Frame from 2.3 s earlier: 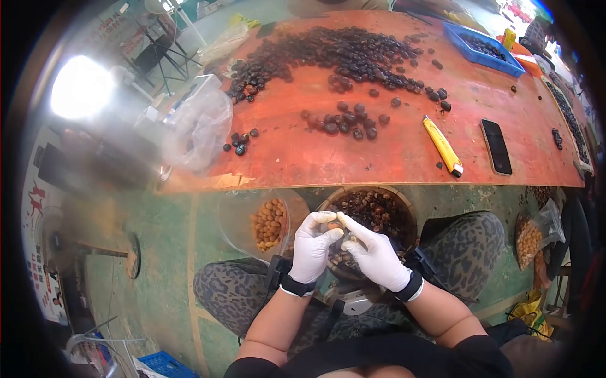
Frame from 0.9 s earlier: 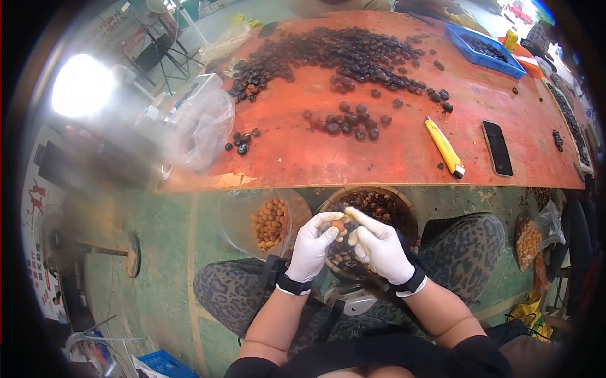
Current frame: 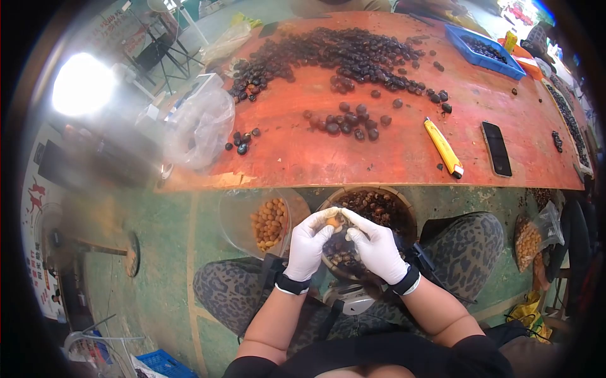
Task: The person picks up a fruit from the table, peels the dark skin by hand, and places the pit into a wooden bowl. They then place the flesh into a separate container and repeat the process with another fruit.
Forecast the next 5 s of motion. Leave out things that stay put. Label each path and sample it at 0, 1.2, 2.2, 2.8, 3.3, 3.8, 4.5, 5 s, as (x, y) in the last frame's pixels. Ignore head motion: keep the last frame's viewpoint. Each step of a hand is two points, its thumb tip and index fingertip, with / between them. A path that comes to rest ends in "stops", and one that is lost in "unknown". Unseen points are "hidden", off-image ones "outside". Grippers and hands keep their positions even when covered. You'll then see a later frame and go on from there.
dark brown round fruit: (308, 114) hidden (289, 164) (334, 222) (333, 225) (337, 221) (334, 225) (329, 234)
small metal peeling blade: hidden (364, 220) (355, 218) hidden hidden (347, 228) hidden hidden
left hand: (333, 226)/(334, 209) (307, 125)/(315, 114) (290, 168)/(288, 153) (329, 229)/(329, 210) (336, 235)/(329, 218) (333, 228)/(332, 210) (327, 227)/(337, 214) (328, 228)/(342, 228)
right hand: (352, 231)/(346, 209) (370, 234)/(366, 207) (358, 230)/(354, 208) (353, 245)/(346, 218) (351, 247)/(344, 221) (354, 242)/(349, 217) (350, 251)/(341, 224) (350, 253)/(336, 227)

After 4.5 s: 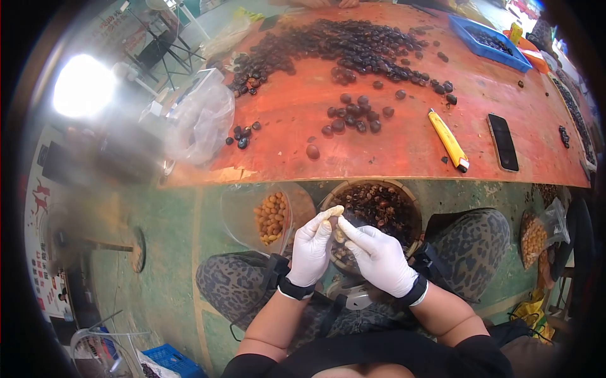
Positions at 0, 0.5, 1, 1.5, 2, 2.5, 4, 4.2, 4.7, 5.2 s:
left hand: (327, 222)/(337, 209) (327, 223)/(342, 223) (336, 226)/(335, 213) (331, 224)/(330, 204) (340, 232)/(333, 213) (337, 229)/(333, 213) (335, 225)/(333, 211) (334, 225)/(332, 212) (324, 222)/(327, 211) (328, 227)/(323, 211)
right hand: (351, 247)/(341, 220) (350, 249)/(336, 223) (356, 238)/(344, 215) (354, 241)/(352, 214) (352, 244)/(342, 213) (348, 239)/(341, 210) (351, 234)/(342, 211) (349, 239)/(343, 211) (359, 223)/(351, 208) (345, 243)/(338, 213)

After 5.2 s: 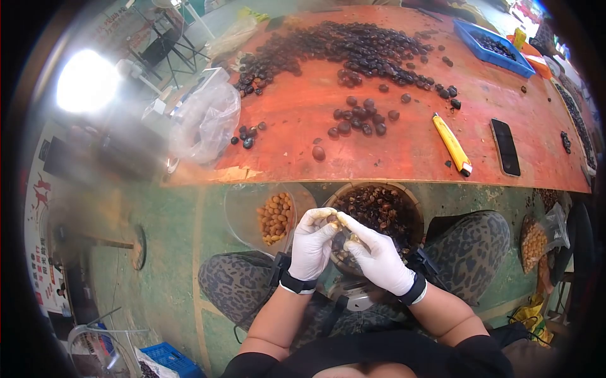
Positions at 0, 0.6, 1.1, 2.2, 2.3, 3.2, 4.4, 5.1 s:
dark brown round fruit: (332, 221) (329, 213) (166, 134) hidden hidden hidden hidden hidden
reddish-brown round fruit: (318, 152) (318, 152) (318, 152) (315, 155) (316, 158) (334, 219) (342, 219) (341, 223)
left hand: (333, 227)/(328, 212) (321, 216)/(326, 199) (178, 135)/(157, 121) (321, 163)/(312, 145) (323, 167)/(317, 149) (322, 221)/(332, 204) (338, 226)/(340, 205) (346, 234)/(337, 216)
right hand: (350, 244)/(344, 215) (362, 235)/(355, 211) (368, 230)/(361, 204) (366, 233)/(362, 212) (369, 232)/(365, 211) (364, 240)/(352, 220) (361, 245)/(356, 217) (357, 242)/(351, 219)

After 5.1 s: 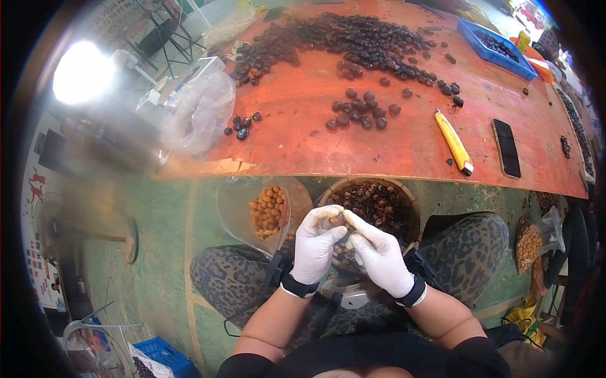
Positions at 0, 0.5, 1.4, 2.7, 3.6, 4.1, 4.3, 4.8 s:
reddish-brown round fruit: (338, 220) (343, 226) (338, 222) (334, 219) (334, 224) (340, 255) (342, 232) (330, 220)
left hand: (343, 231)/(334, 213) (339, 229)/(344, 214) (343, 229)/(341, 213) (337, 226)/(334, 207) (340, 233)/(342, 209) (343, 269)/(354, 248) (347, 243)/(350, 223) (336, 229)/(327, 209)
right hand: (354, 241)/(349, 216) (383, 204)/(378, 183) (354, 241)/(347, 212) (349, 236)/(342, 209) (353, 244)/(342, 213) (359, 234)/(345, 211) (373, 218)/(366, 193) (346, 244)/(343, 210)

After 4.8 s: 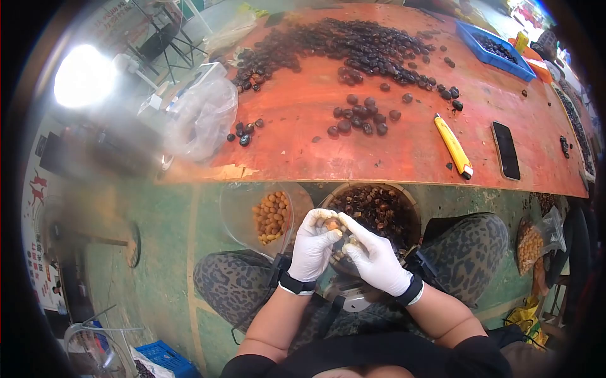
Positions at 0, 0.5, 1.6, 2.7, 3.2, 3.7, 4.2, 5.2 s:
dark purple round fruit: (344, 127) (344, 127) (344, 127) (344, 127) (344, 127) (348, 126) (349, 214) (347, 221)
left hand: (339, 233)/(329, 214) (342, 236)/(329, 220) (335, 231)/(333, 217) (344, 234)/(340, 222) (277, 202)/(271, 183) (351, 135)/(345, 116) (350, 225)/(346, 204) (352, 231)/(344, 216)
right hand: (348, 248)/(345, 214) (350, 242)/(344, 213) (348, 244)/(341, 213) (353, 240)/(349, 226) (368, 229)/(364, 205) (373, 234)/(373, 205) (368, 237)/(360, 205) (364, 240)/(357, 206)

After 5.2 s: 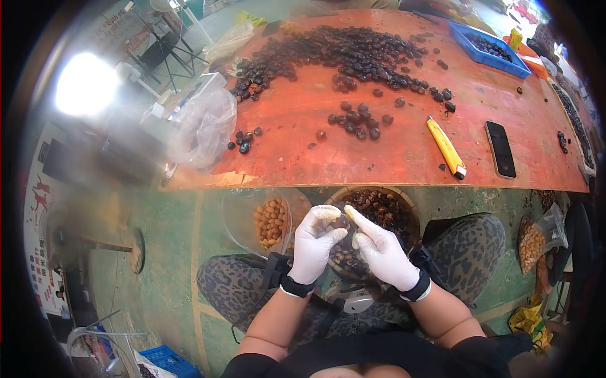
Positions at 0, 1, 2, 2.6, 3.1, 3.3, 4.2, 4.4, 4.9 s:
left hand: (346, 233)/(338, 218) (342, 233)/(331, 218) (345, 230)/(334, 217) (334, 223)/(338, 210) (328, 219)/(338, 203) (335, 224)/(345, 208) (338, 226)/(343, 207) (340, 226)/(343, 209) (338, 225)/(336, 210)
right hand: (358, 241)/(350, 209) (352, 245)/(343, 219) (348, 239)/(342, 211) (350, 236)/(343, 214) (355, 240)/(353, 215) (354, 240)/(345, 209) (352, 237)/(345, 208) (362, 225)/(357, 203) (352, 240)/(347, 210)

